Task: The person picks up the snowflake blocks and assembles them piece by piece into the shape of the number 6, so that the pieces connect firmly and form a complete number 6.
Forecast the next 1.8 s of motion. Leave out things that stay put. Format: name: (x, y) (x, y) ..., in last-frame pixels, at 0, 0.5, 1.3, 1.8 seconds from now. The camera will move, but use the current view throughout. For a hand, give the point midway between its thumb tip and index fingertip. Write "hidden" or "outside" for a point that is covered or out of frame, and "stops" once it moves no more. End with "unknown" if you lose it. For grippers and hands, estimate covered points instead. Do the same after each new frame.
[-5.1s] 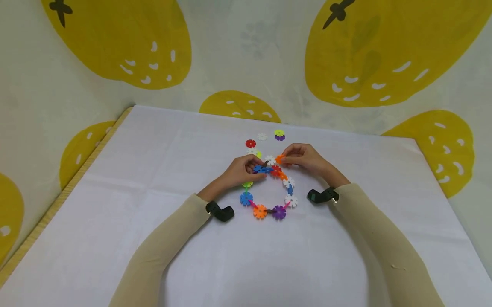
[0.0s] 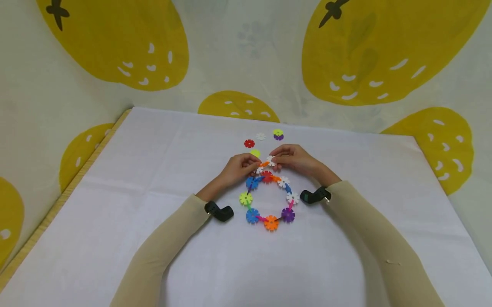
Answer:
right hand: (277, 158) (275, 159) (272, 161) (267, 155)

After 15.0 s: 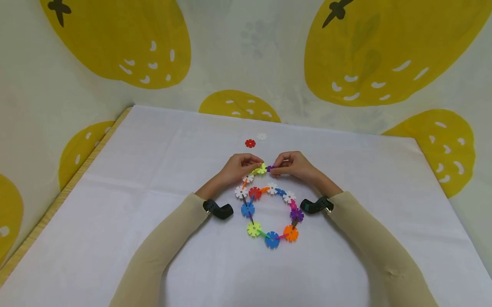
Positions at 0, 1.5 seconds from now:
right hand: (278, 171) (273, 149)

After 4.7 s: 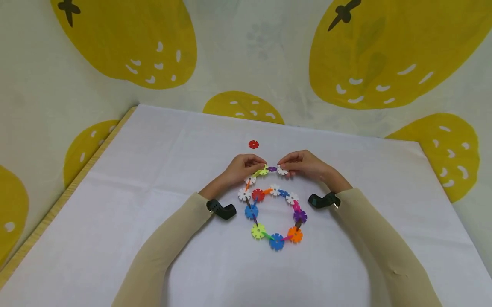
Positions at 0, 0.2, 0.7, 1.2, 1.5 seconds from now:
right hand: (285, 166) (285, 166) (281, 166) (279, 160) (276, 153)

